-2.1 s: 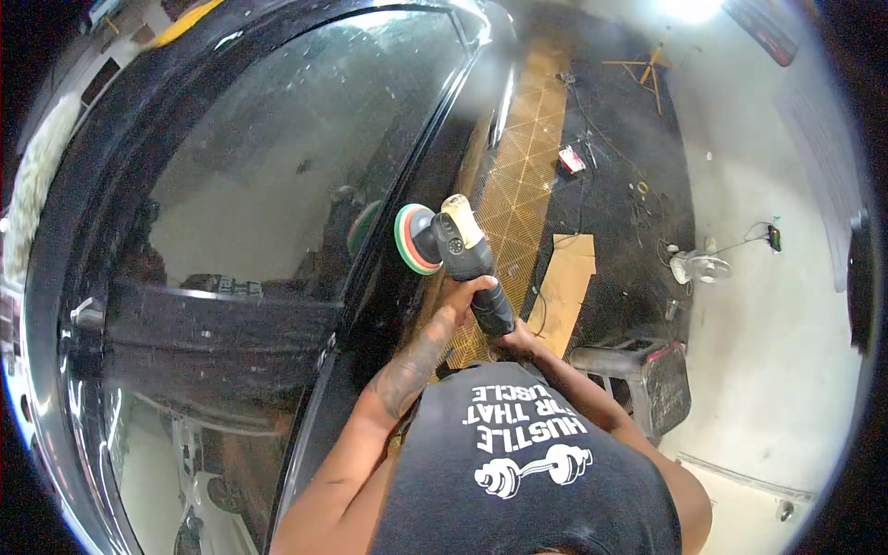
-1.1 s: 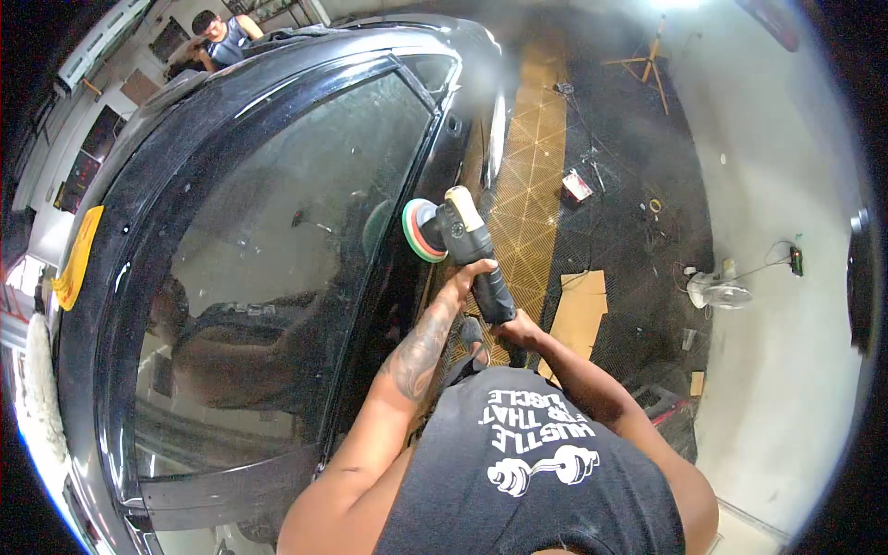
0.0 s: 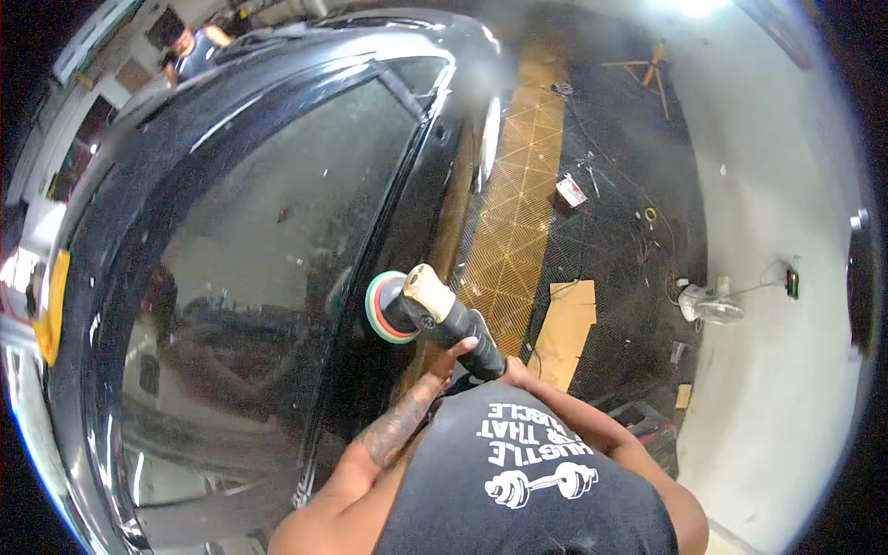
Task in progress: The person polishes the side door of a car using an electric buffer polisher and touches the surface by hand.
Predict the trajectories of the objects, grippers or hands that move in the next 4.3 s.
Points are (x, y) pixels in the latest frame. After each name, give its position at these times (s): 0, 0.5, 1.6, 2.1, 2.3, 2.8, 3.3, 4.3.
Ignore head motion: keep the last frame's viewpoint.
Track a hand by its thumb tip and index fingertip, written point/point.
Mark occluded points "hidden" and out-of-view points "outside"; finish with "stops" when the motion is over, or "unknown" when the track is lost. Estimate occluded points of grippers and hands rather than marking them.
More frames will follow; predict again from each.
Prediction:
electric buffer polisher: (441, 316) (459, 265) (474, 194) (472, 183) (461, 209) (478, 192) (459, 249) (424, 353)
left hand: (475, 341)/(462, 318) (484, 283)/(483, 276) (502, 202)/(508, 214) (499, 198)/(500, 201) (500, 213)/(488, 205) (512, 206)/(513, 211) (488, 279)/(470, 263) (464, 371)/(440, 344)
right hand: (485, 384)/(493, 366) (492, 336)/(497, 319) (501, 272)/(501, 269) (510, 254)/(512, 253) (510, 273)/(507, 265) (506, 277)/(503, 270) (494, 320)/(486, 309) (486, 385)/(478, 367)

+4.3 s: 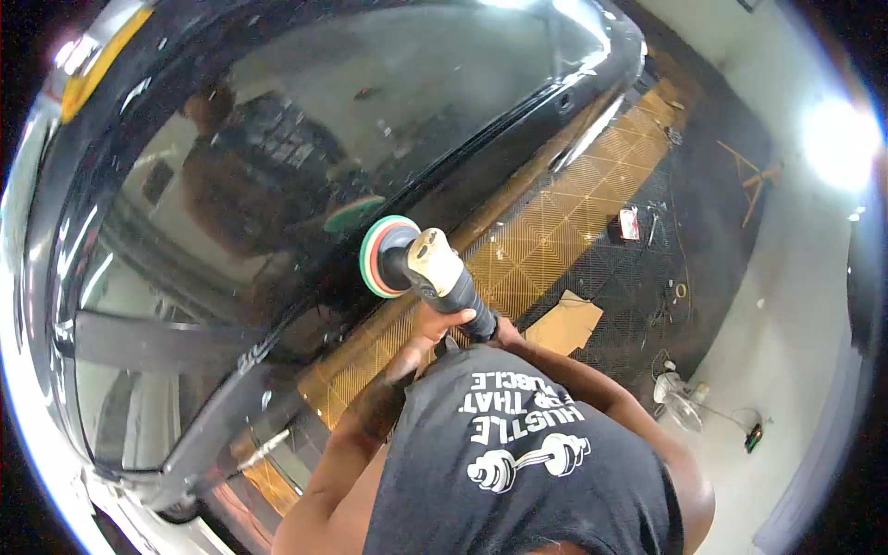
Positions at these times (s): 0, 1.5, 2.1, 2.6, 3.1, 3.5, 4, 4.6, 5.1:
electric buffer polisher: (438, 280) (340, 358) (452, 264) (393, 313) (336, 376) (385, 346) (459, 271) (363, 346) (349, 382)
left hand: (471, 316)/(462, 280) (371, 407)/(375, 379) (470, 312)/(473, 296) (407, 363)/(410, 337) (361, 426)/(362, 402) (398, 395)/(401, 365) (463, 309)/(456, 292) (359, 402)/(362, 372) (337, 437)/(342, 413)
right hand: (472, 341)/(473, 321) (396, 404)/(401, 397) (439, 354)/(447, 354) (401, 395)/(409, 381) (394, 415)/(399, 405) (403, 412)/(413, 400) (403, 360)/(408, 359) (343, 417)/(351, 400) (348, 443)/(355, 427)

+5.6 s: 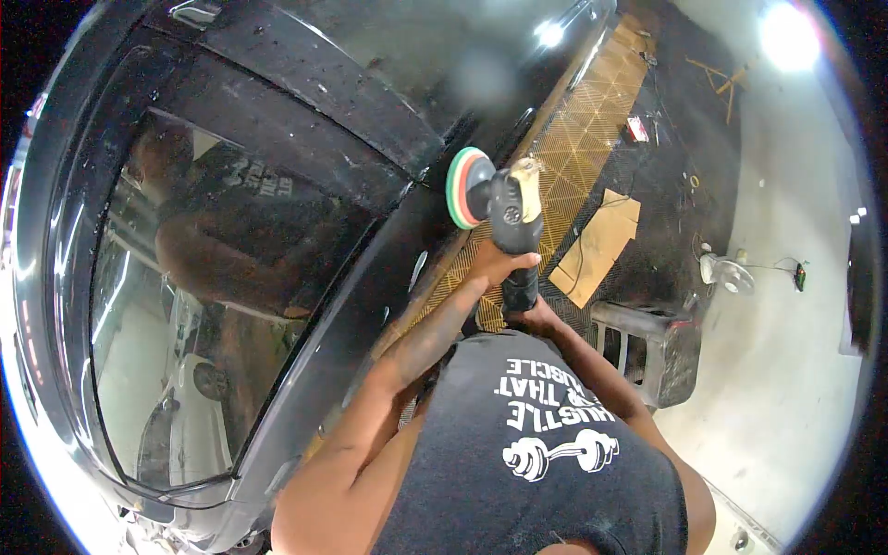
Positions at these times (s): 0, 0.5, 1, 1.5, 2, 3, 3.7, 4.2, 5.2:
electric buffer polisher: (512, 216) (512, 211) (474, 255) (465, 265) (496, 234) (510, 216) (537, 176) (564, 124) (538, 177)
left hand: (537, 260)/(525, 232) (539, 256)/(528, 225) (505, 301)/(494, 264) (503, 303)/(495, 272) (533, 270)/(522, 233) (535, 259)/(526, 224) (564, 213)/(555, 185) (584, 154)/(569, 140) (584, 196)/(574, 184)
right hand: (505, 316)/(508, 297) (511, 309)/(512, 289) (503, 329)/(505, 305) (506, 329)/(509, 315) (513, 320)/(514, 297) (513, 313)/(514, 291) (556, 266)/(554, 255) (551, 218)/(546, 212) (586, 247)/(582, 231)

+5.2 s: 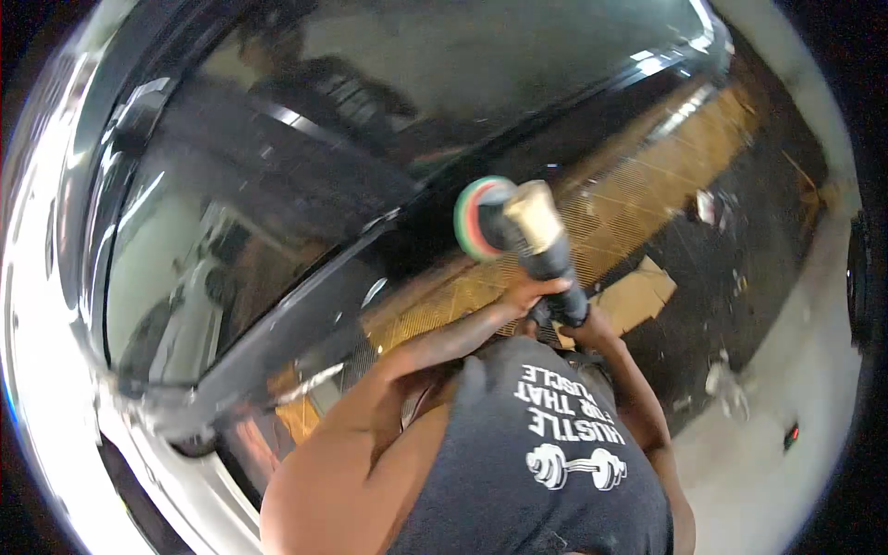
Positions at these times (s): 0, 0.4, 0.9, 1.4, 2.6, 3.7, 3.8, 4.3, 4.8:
electric buffer polisher: (534, 241) (565, 215) (547, 218) (616, 174) (635, 154) (561, 210) (578, 201) (574, 210) (589, 205)
left hand: (563, 287)/(564, 267) (594, 256)/(589, 236) (590, 255)/(585, 237) (635, 207)/(627, 201) (652, 183)/(645, 181) (597, 243)/(591, 211) (604, 237)/(596, 216) (599, 249)/(593, 231) (614, 241)/(607, 222)
right hand: (557, 330)/(565, 310) (571, 312)/(575, 300) (567, 308)/(572, 298) (601, 263)/(604, 252) (611, 230)/(610, 223) (553, 295)/(556, 275) (558, 290)/(561, 273) (563, 300)/(562, 283) (573, 297)/(574, 284)

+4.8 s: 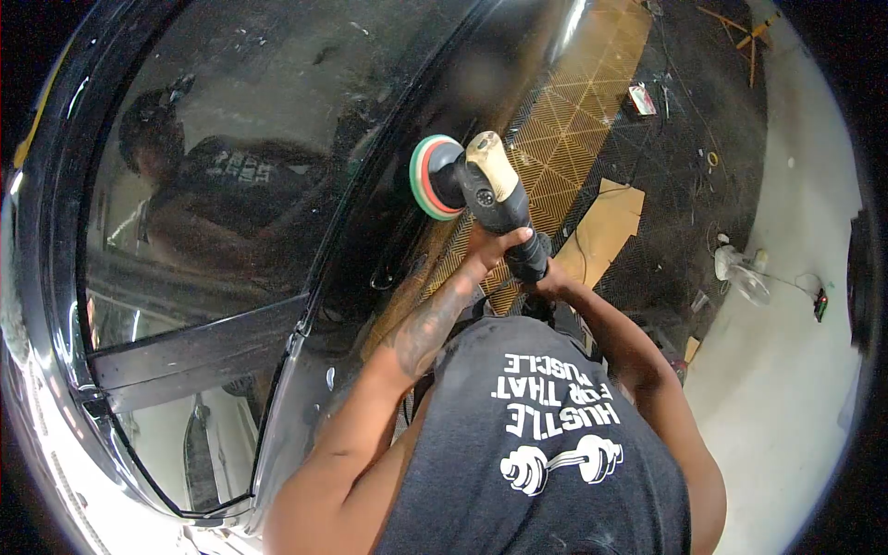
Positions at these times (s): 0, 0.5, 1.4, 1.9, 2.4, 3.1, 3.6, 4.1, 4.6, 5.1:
electric buffer polisher: (493, 194) (492, 158) (410, 315) (425, 284) (415, 301) (421, 286) (425, 269) (479, 201) (499, 197) (469, 238)
left hand: (525, 236)/(513, 212) (529, 203)/(516, 172) (442, 357)/(430, 316) (466, 325)/(455, 289) (461, 335)/(448, 291) (465, 317)/(453, 273) (448, 311)/(450, 249) (504, 223)/(506, 205) (505, 229)/(475, 216) (450, 194)/(456, 181)
right hand: (522, 288)/(519, 272) (524, 263)/(524, 247) (468, 362)/(470, 344) (479, 350)/(483, 331) (477, 345)/(481, 333) (497, 343)/(492, 320) (513, 298)/(503, 257) (532, 251)/(530, 222) (532, 226)/(526, 204) (513, 281)/(508, 260)

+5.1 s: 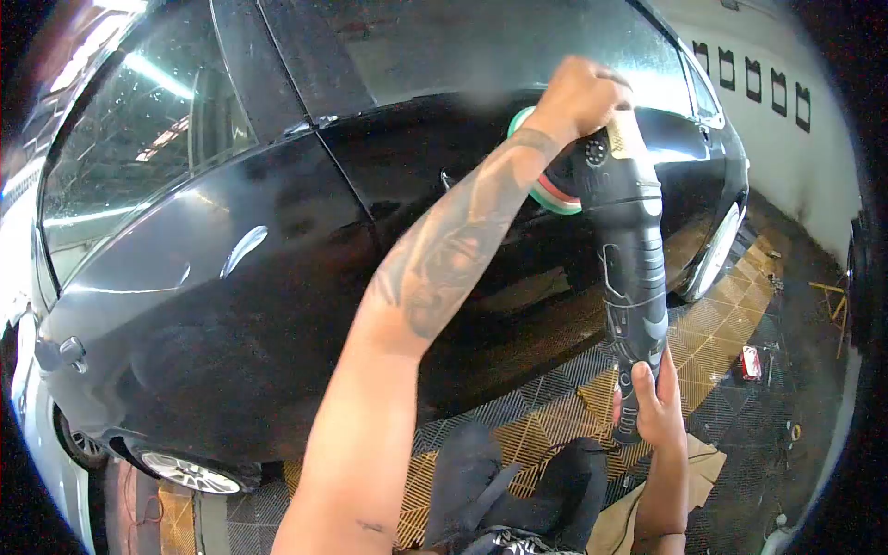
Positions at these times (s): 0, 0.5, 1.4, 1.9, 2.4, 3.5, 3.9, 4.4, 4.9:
electric buffer polisher: (617, 208) (450, 215) (465, 351) (487, 370) (497, 339) (464, 330) (543, 298) (601, 289) (450, 339)
left hand: (621, 104)/(630, 98) (430, 59)/(447, 54) (411, 285)/(427, 243) (488, 325)/(499, 292) (477, 301)/(494, 266) (471, 316)/(479, 287) (564, 265)/(572, 243) (646, 260)/(646, 250) (459, 330)/(468, 303)
right hand: (639, 360)/(638, 334) (504, 443)/(536, 338) (504, 436)/(518, 376) (505, 436)/(513, 401) (495, 414)/(536, 341) (469, 396)/(507, 330) (536, 361)/(588, 294) (571, 335)/(631, 298) (461, 399)/(499, 332)

